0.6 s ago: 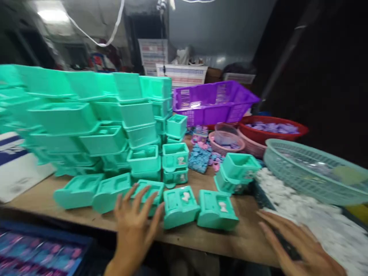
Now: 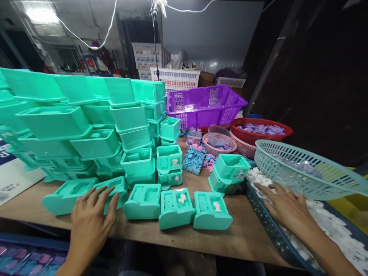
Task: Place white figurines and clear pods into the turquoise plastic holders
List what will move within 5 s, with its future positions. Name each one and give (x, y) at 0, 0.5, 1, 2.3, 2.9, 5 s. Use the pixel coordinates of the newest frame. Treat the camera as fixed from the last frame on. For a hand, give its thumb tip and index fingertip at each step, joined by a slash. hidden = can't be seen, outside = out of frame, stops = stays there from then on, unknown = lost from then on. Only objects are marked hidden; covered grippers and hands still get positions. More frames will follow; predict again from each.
turquoise plastic holder: (112, 192) (111, 197) (107, 199) (104, 202) stops
turquoise plastic holder: (69, 196) (69, 196) (69, 196) (81, 197) (80, 194) (79, 194)
handful of white figurines: hidden (273, 198) hidden (123, 186) (112, 191) hidden
left hand: (118, 200)/(118, 190) (117, 203)/(117, 200) (120, 196)/(120, 194) (74, 192)/(85, 186) (68, 196)/(87, 184) (186, 239)/(179, 235)
right hand: (264, 195)/(257, 186) (268, 198)/(268, 197) unknown

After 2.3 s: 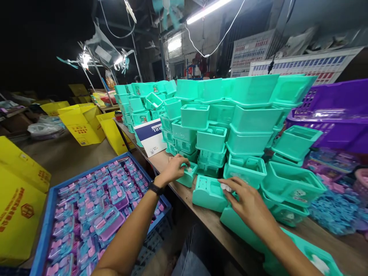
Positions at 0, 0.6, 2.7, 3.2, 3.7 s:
turquoise plastic holder: (241, 225) (241, 225) (241, 225) (241, 225) (249, 217)
handful of white figurines: (226, 187) (214, 185) hidden (306, 240) hidden
left hand: (183, 168)/(189, 167) (182, 170)/(192, 167) outside (270, 230)/(253, 234) (250, 211)/(245, 215)
right hand: (225, 188)/(216, 183) (216, 188)/(212, 188) unknown

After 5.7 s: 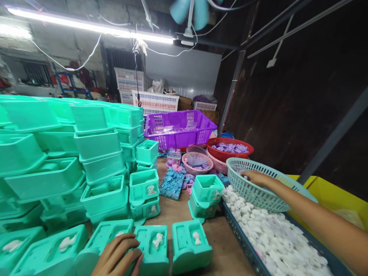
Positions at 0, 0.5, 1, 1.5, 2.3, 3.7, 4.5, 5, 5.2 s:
turquoise plastic holder: (191, 245) (191, 245) (191, 245) (191, 245) (191, 245) (191, 245) (185, 234) (186, 238) (179, 247)
bunch of clear plastic pods: hidden hidden (252, 165) (199, 224) (186, 253) (211, 261) (215, 257) (206, 267) outside
clear plastic pod: hidden hidden hidden hidden (209, 228) (208, 232) (206, 231) (204, 233) (192, 245)
right hand: (237, 179)/(241, 180) (234, 174)/(241, 177) (239, 160)/(250, 164) (200, 224)/(204, 224) (204, 219)/(206, 223) (204, 219)/(203, 224) (204, 221)/(204, 228) (201, 219)/(200, 210) (195, 242)/(186, 240)

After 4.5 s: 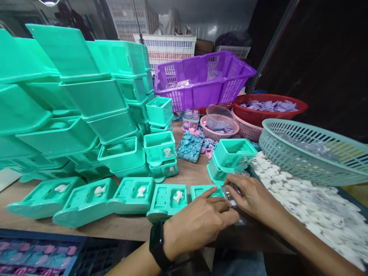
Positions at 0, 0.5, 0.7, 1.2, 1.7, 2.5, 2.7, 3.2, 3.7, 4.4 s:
turquoise plastic holder: (206, 195) (207, 203) (198, 213) (197, 217) (210, 214) (228, 210) stops
bunch of clear plastic pods: (237, 218) (229, 226) (219, 239) (213, 245) (164, 222) (184, 229) (188, 228) (187, 222) (184, 227) (177, 218)
clear plastic pod: (229, 195) (228, 197) (214, 207) hidden hidden (241, 204) stops
left hand: (226, 220)/(231, 223) (220, 229)/(223, 227) (207, 242)/(214, 237) (201, 250)/(211, 243) (178, 224)/(177, 216) (183, 238)/(183, 232) (187, 237)/(190, 225) (170, 237)/(182, 221) (162, 218)/(169, 223) (176, 224)/(185, 218)
right hand: (227, 185)/(226, 190) (224, 184)/(222, 175) (217, 204)/(206, 199) (217, 219)/(206, 198) unknown

